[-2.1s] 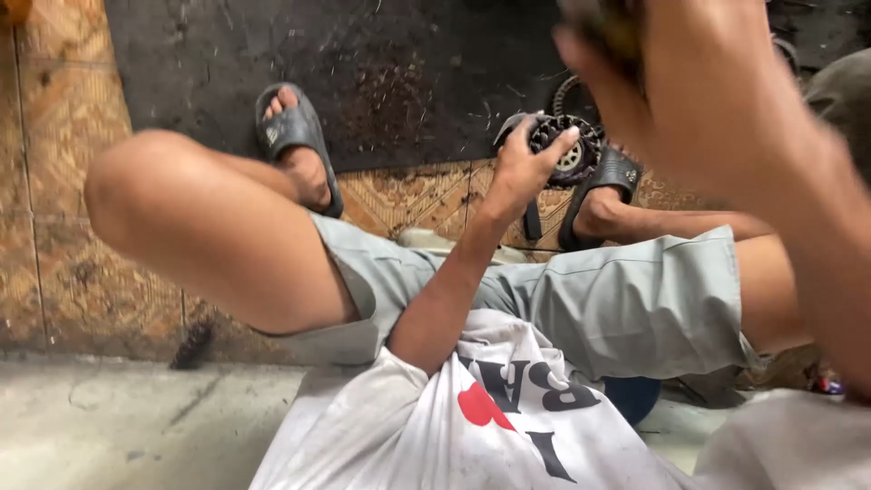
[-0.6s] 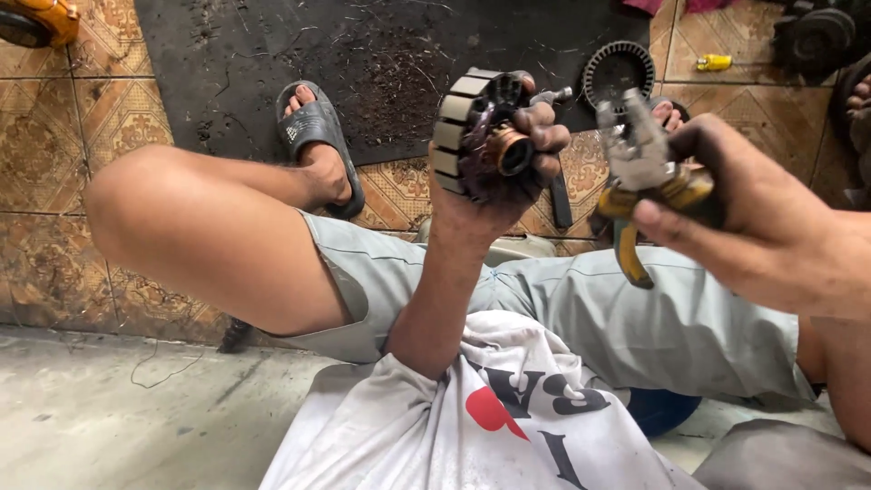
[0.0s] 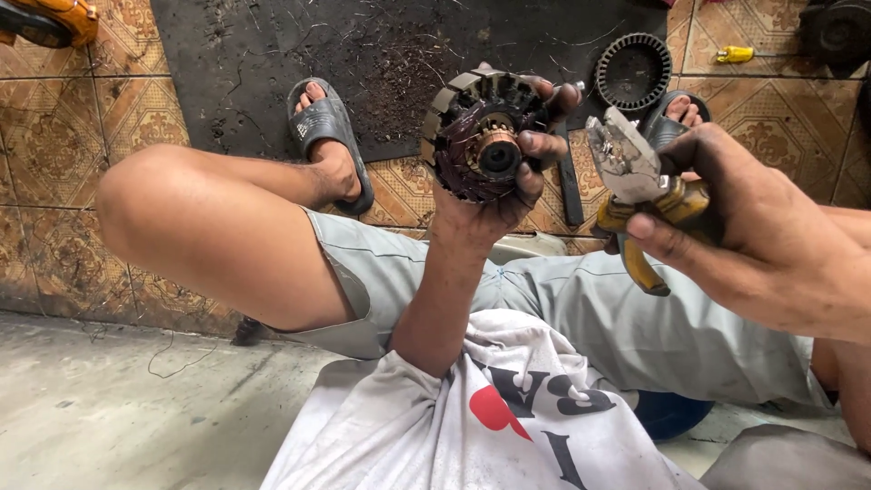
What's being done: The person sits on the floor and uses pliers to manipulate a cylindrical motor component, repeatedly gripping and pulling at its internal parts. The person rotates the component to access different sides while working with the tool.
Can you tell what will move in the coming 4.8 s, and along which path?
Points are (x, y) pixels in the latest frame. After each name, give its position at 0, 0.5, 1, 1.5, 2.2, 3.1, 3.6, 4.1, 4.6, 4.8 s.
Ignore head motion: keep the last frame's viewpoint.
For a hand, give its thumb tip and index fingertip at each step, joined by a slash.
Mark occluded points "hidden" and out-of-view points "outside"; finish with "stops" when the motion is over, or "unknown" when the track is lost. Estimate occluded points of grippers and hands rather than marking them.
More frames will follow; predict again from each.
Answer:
cylindrical motor armature with copper windings: (486, 136) (493, 139) (512, 125) (503, 117) (515, 132) (508, 114) (490, 110) (480, 104) (479, 128) (490, 156)
yellow-handled pliers: (642, 191) (630, 194) (626, 198) (625, 196) (564, 230) (577, 225) (622, 172) (613, 169) (616, 170) (647, 163)
left hand: (447, 97)/(542, 87) (489, 75)/(556, 98) (499, 91)/(559, 88) (473, 82)/(553, 77) (513, 108)/(570, 98) (468, 71)/(542, 69) (438, 67)/(543, 77) (394, 79)/(527, 87) (381, 89)/(557, 78) (400, 109)/(555, 128)
right hand: (637, 227)/(659, 185) (626, 228)/(646, 185) (623, 233)/(643, 188) (624, 234)/(648, 186) (564, 259)/(589, 242) (571, 249)/(595, 223) (614, 208)/(637, 156) (592, 222)/(614, 170) (595, 219)/(610, 187) (620, 214)/(629, 174)

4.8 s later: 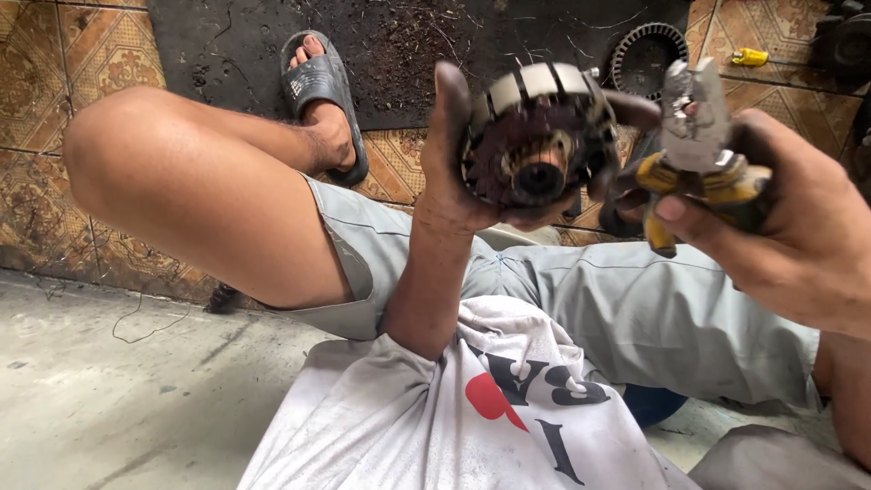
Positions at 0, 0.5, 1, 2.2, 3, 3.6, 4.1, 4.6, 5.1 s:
cylindrical motor armature with copper windings: (536, 136) (538, 176) (556, 128) (526, 62) (555, 107) (560, 99) (568, 98) stops
yellow-handled pliers: (698, 161) (707, 180) (676, 183) (672, 178) (656, 205) (652, 193) (654, 190) (648, 182) (646, 177)
left hand: (441, 72)/(613, 112) (449, 145)/(550, 150) (475, 76)/(621, 84) (561, 101)/(521, 24) (470, 70)/(578, 118) (507, 96)/(564, 45) (556, 143)/(554, 37) (573, 143)/(547, 29) (583, 155)/(551, 30)
right hand: (662, 213)/(675, 170) (672, 224)/(699, 187) (653, 222)/(687, 195) (651, 216)/(684, 188) (641, 248)/(669, 217) (644, 234)/(681, 204) (644, 226)/(689, 203) (638, 218)/(692, 206) (636, 206)/(685, 200)

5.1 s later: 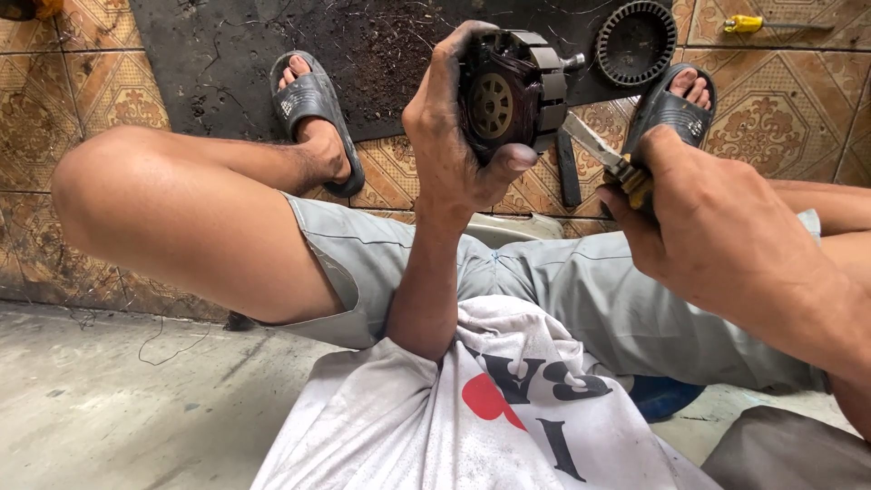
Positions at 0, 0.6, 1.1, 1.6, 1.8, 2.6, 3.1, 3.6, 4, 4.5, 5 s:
cylindrical motor armature with copper windings: (512, 95) (505, 92) (455, 120) (496, 64) (523, 64) (536, 92) (531, 91) stops
yellow-handled pliers: (616, 166) (618, 157) (686, 149) (675, 120) (650, 145) (620, 182) (612, 182) (622, 176) (619, 171) (600, 159) (595, 154)
left hand: (523, 156)/(488, 33) (492, 142)/(514, 18) (391, 150)/(535, 63) (471, 74)/(521, 26) (517, 78)/(527, 42) (574, 140)/(545, 49) (558, 116)/(542, 51) (558, 116)/(546, 59) (555, 113)/(546, 56) (562, 125)/(541, 47) (564, 128)/(542, 49)
right hand: (609, 196)/(658, 185) (590, 187)/(639, 151) (632, 203)/(649, 174) (645, 167)/(628, 131) (633, 194)/(610, 166) (608, 215)/(641, 254) (604, 204)/(638, 233) (596, 190)/(640, 235) (594, 202)/(629, 172) (589, 197)/(622, 162) (590, 187)/(616, 160)

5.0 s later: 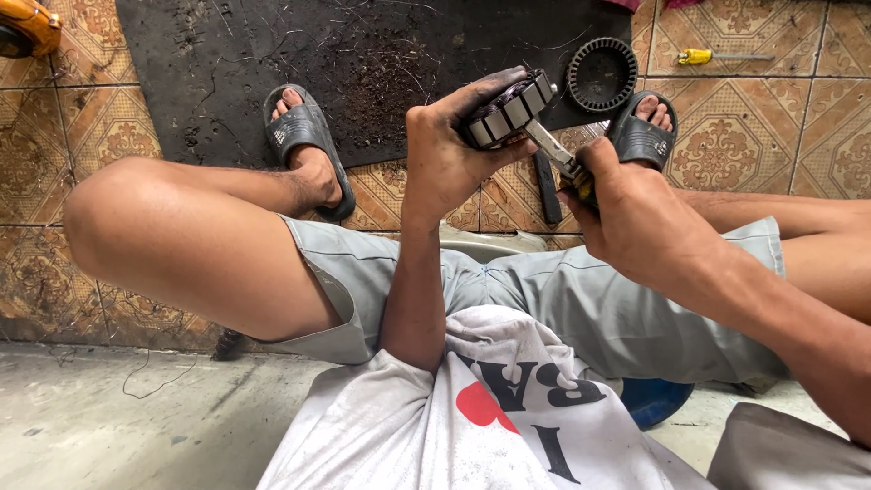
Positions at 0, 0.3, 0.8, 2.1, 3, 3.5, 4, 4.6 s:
cylindrical motor armature with copper windings: (506, 110) (506, 119) (509, 118) (519, 133) (511, 95) (496, 91) (503, 96) (505, 104)
yellow-handled pliers: (570, 167) (569, 158) (575, 165) (590, 201) (596, 159) (595, 135) (602, 141) (617, 173)
left hand: (542, 144)/(519, 77) (544, 154)/(516, 107) (545, 162)/(518, 108) (546, 191)/(524, 112) (539, 140)/(500, 85) (528, 128)/(481, 82) (525, 145)/(492, 87) (519, 155)/(478, 82)
right hand: (568, 197)/(590, 173) (600, 180)/(598, 167) (574, 197)/(593, 166) (595, 231)/(588, 206) (579, 187)/(616, 144) (573, 160)/(616, 122) (583, 170)/(621, 127) (618, 205)/(618, 167)

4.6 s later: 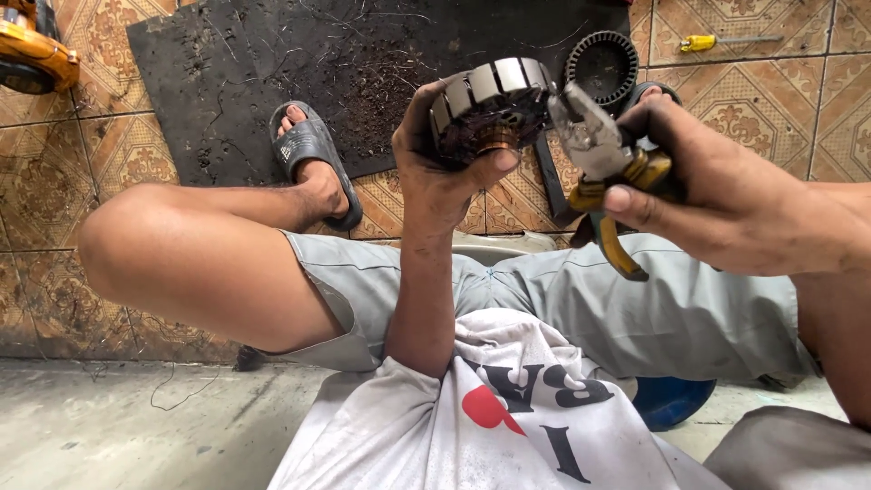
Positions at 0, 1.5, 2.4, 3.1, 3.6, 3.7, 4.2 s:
cylindrical motor armature with copper windings: (491, 109) (491, 115) (523, 140) (435, 87) (512, 100) (523, 105) (525, 105)
yellow-handled pliers: (610, 170) (592, 165) (624, 174) (757, 156) (584, 176) (580, 177) (568, 157)
left hand: (508, 158)/(464, 89) (496, 171)/(456, 91) (549, 167)/(537, 113) (467, 84)/(434, 78) (543, 131)/(505, 72) (543, 138)/(514, 75) (545, 141)/(510, 78)
right hand: (613, 203)/(611, 164) (580, 192)/(592, 157) (614, 209)/(633, 153) (748, 196)/(715, 177) (582, 204)/(602, 177) (577, 207)/(596, 179) (563, 191)/(580, 151)

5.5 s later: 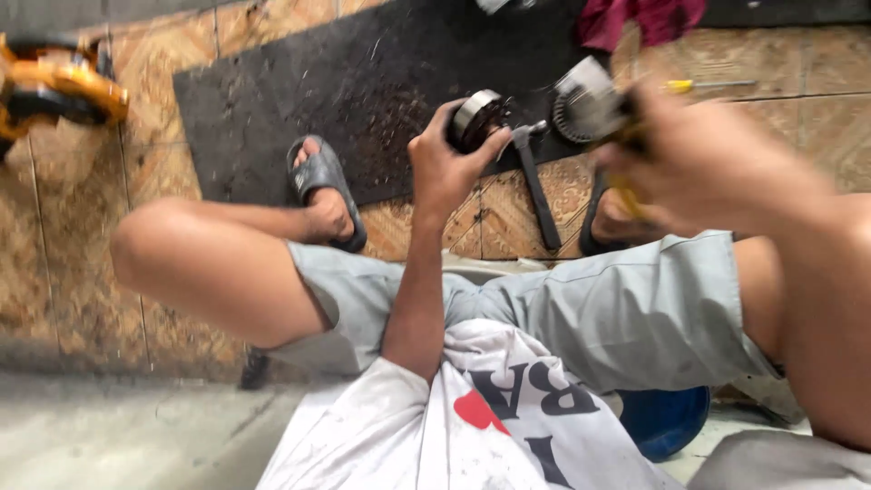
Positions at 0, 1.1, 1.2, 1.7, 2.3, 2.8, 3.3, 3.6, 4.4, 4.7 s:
cylindrical motor armature with copper windings: (479, 122) (483, 138) (484, 141) (498, 149) (445, 123) (485, 148) (454, 125) (455, 142) (460, 160) (512, 171)
yellow-handled pliers: (612, 120) (529, 174) (528, 174) (530, 169) (579, 120) (725, 33) (536, 167) (528, 184) (545, 163) (565, 139)
left hand: (507, 136)/(477, 112) (510, 160)/(482, 113) (511, 162)/(485, 117) (520, 176)/(497, 122) (461, 150)/(441, 113) (493, 176)/(481, 125) (466, 156)/(440, 108) (468, 180)/(436, 122) (484, 201)/(458, 139) (531, 198)/(522, 145)
right hand: (607, 164)/(642, 128) (534, 191)/(524, 176) (531, 189)/(525, 178) (532, 198)/(535, 157) (565, 150)/(588, 114) outside (537, 176)/(534, 174) (539, 188)/(518, 168) (544, 182)/(546, 159) (561, 176)/(572, 139)

